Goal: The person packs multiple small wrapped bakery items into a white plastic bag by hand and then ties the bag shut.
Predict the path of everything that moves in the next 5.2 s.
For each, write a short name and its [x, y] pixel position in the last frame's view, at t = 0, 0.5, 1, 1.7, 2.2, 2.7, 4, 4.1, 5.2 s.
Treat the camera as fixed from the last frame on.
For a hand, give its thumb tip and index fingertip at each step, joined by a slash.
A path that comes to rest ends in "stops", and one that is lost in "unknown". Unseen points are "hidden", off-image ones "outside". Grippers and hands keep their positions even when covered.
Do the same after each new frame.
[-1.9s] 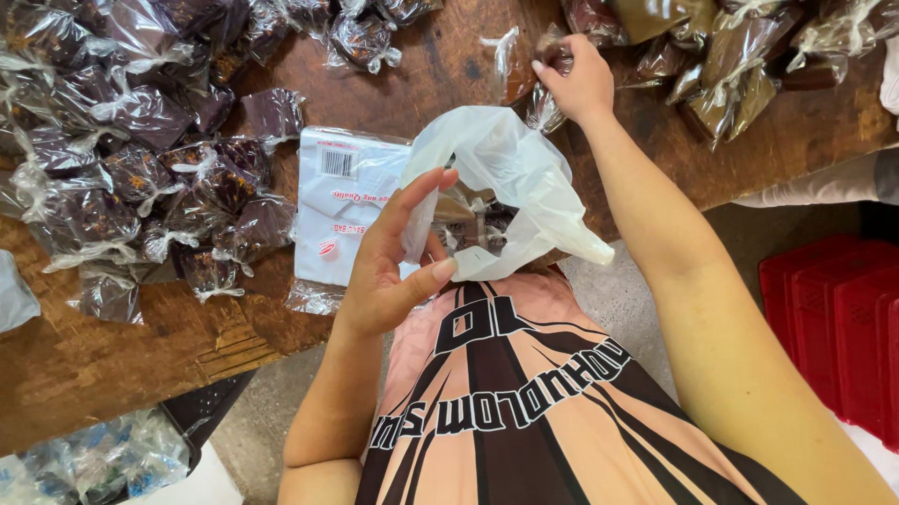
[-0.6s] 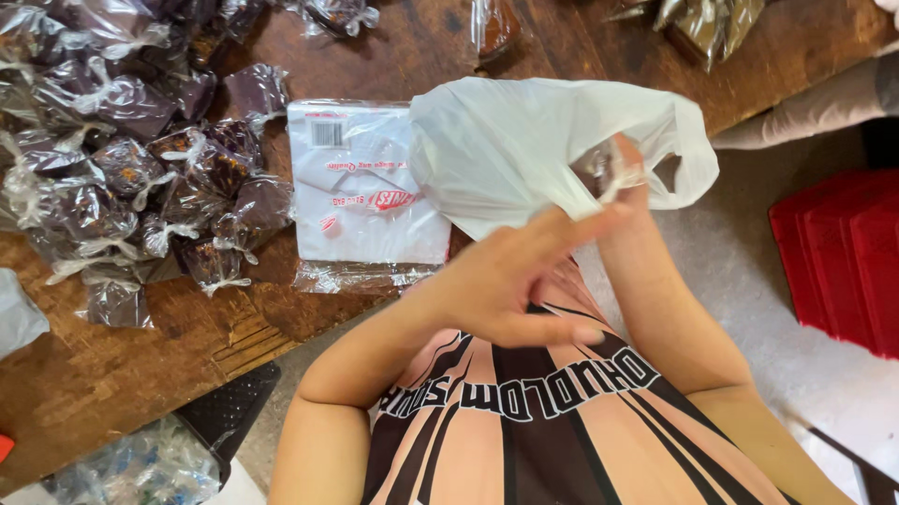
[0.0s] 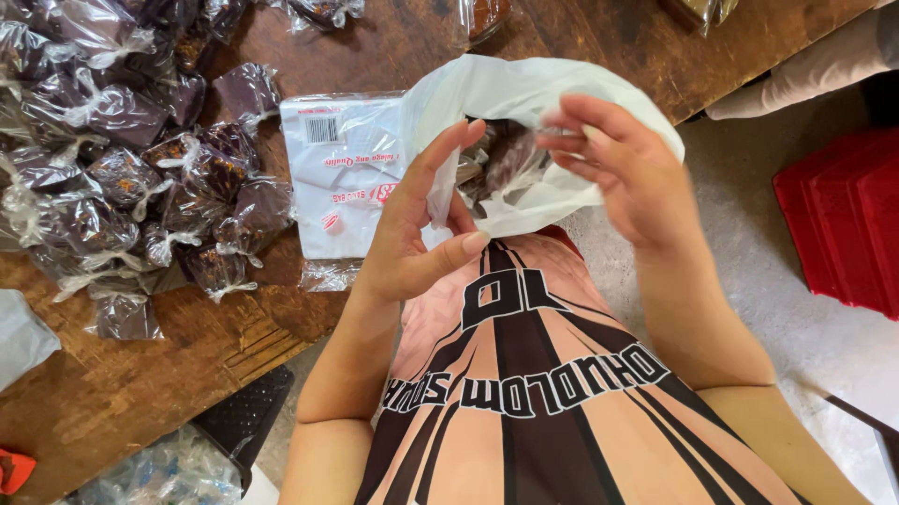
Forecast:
white plastic bag: [527, 140] [520, 165] [565, 234] [612, 467] [573, 477] [561, 485] [570, 482] [565, 479] [535, 467]
bunch of wrapped dark brown cakes: [513, 161] [496, 192] [558, 256] hidden hidden hidden hidden hidden hidden
left hand: [484, 245]/[458, 132] [443, 273]/[445, 172] [519, 317]/[527, 229] [578, 441]/[582, 393] [524, 354]/[521, 329] [535, 348]/[533, 323] [637, 388]/[638, 373] [678, 431]/[679, 418] [551, 364]/[598, 342]
right hand: [606, 126]/[586, 108] [635, 177]/[635, 167] [720, 230]/[693, 228] outside outside/[569, 502] outside outside outside outside/[515, 502]

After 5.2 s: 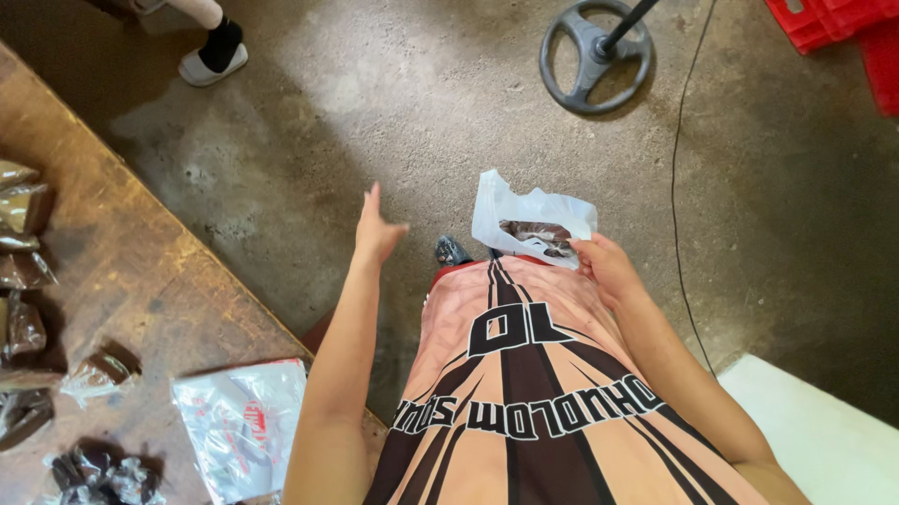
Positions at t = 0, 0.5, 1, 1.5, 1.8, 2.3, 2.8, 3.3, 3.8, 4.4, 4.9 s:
white plastic bag: [530, 224] [533, 220] [525, 205] [558, 150] [607, 77] [565, 2] [516, 55] [551, 102] [558, 55] [541, 38] outside
left hand: [409, 226]/[373, 179] [404, 279]/[394, 281] [485, 189]/[449, 139] [473, 173]/[455, 167] [591, 105]/[591, 94] [542, 27]/[539, 31] [498, 61]/[497, 73] [522, 85]/[533, 105] [535, 57]/[544, 69] [510, 51]/[511, 59] outside
right hand: [575, 242]/[573, 244] [558, 234]/[554, 235] [569, 212]/[566, 202] [597, 142]/[590, 140] [638, 50]/[609, 57] outside outside outside outside outside outside

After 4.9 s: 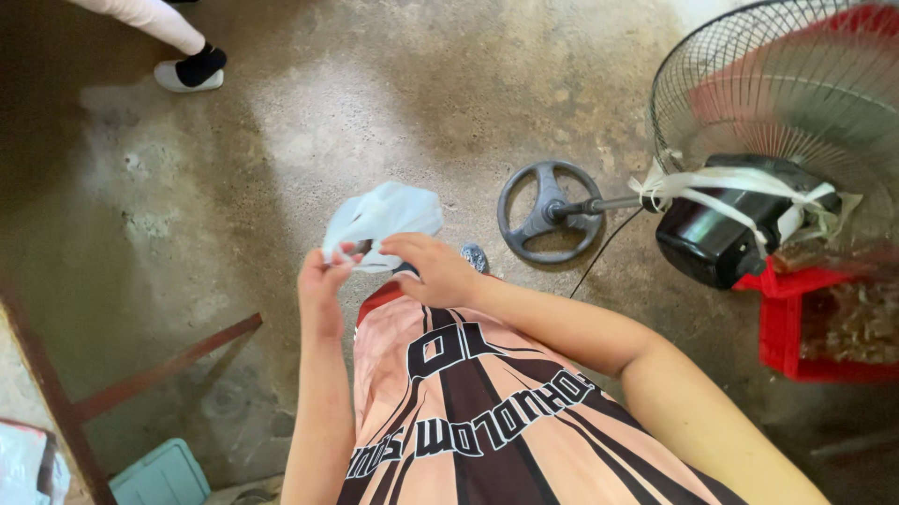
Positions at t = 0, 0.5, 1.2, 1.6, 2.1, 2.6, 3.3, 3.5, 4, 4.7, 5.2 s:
white plastic bag: [382, 224] [434, 235] [437, 139] outside outside outside outside outside outside outside outside
left hand: [344, 264]/[338, 258] [430, 264]/[419, 250] [441, 173]/[440, 164] outside [264, 31]/[255, 45] outside outside outside outside outside outside
right hand: [404, 280]/[386, 252] [444, 269]/[446, 256] [458, 176]/[451, 165] outside outside outside outside outside outside outside outside

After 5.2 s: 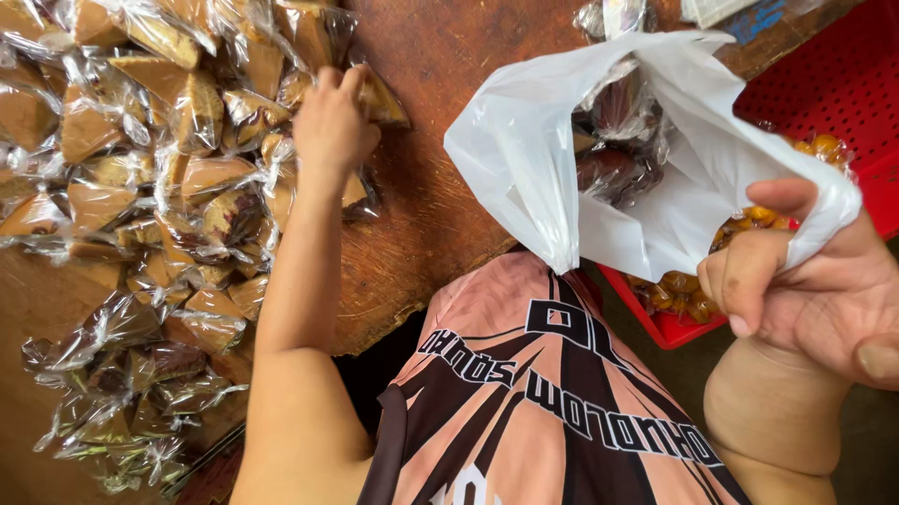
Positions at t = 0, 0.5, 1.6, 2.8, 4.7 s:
white plastic bag: [618, 154] [627, 166] [639, 218] [636, 187] [649, 173]
bunch of wrapped golden cake wedges: [368, 95] [324, 65] [644, 188] [629, 174] [634, 178]
left hand: [368, 115]/[358, 68] [315, 42]/[284, 9] [654, 183]/[635, 131] [293, 26]/outside outside
right hand: [886, 363]/[763, 191] [876, 361]/[768, 207] [898, 410]/[777, 261] outside/[838, 230] outside/[827, 236]

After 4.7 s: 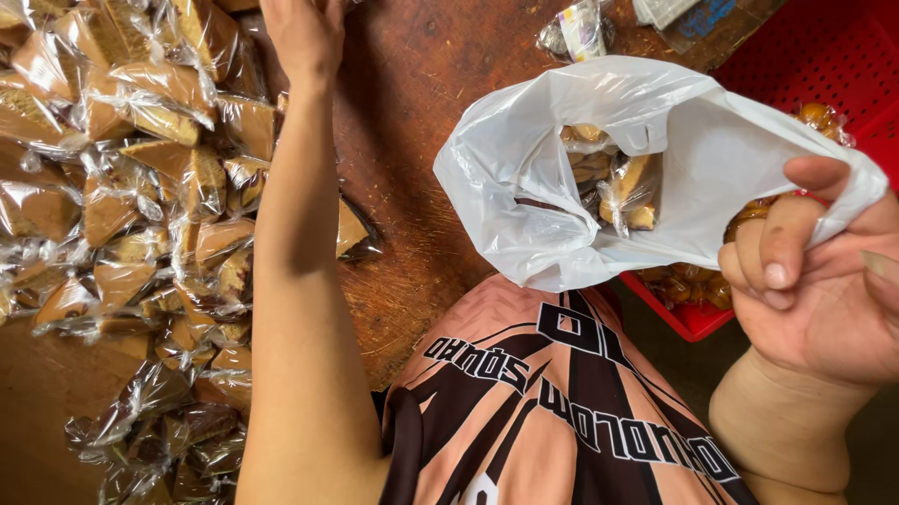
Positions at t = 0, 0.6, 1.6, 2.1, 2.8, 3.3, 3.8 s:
white plastic bag: [618, 171] [648, 199] [593, 181] [548, 156] [540, 172] [543, 177] [528, 172]
left hand: outside [590, 156]/[580, 165] [576, 261]/[670, 210] [613, 281]/[691, 198] [537, 187]/[527, 168] [504, 199]/[522, 172] [551, 177]/[575, 134]
right hand: [894, 268]/[802, 202] [877, 273]/[770, 181] [658, 236]/[694, 220] [545, 187]/[599, 130] [593, 249]/[605, 231] [654, 255]/[641, 250] [586, 166]/[583, 117]

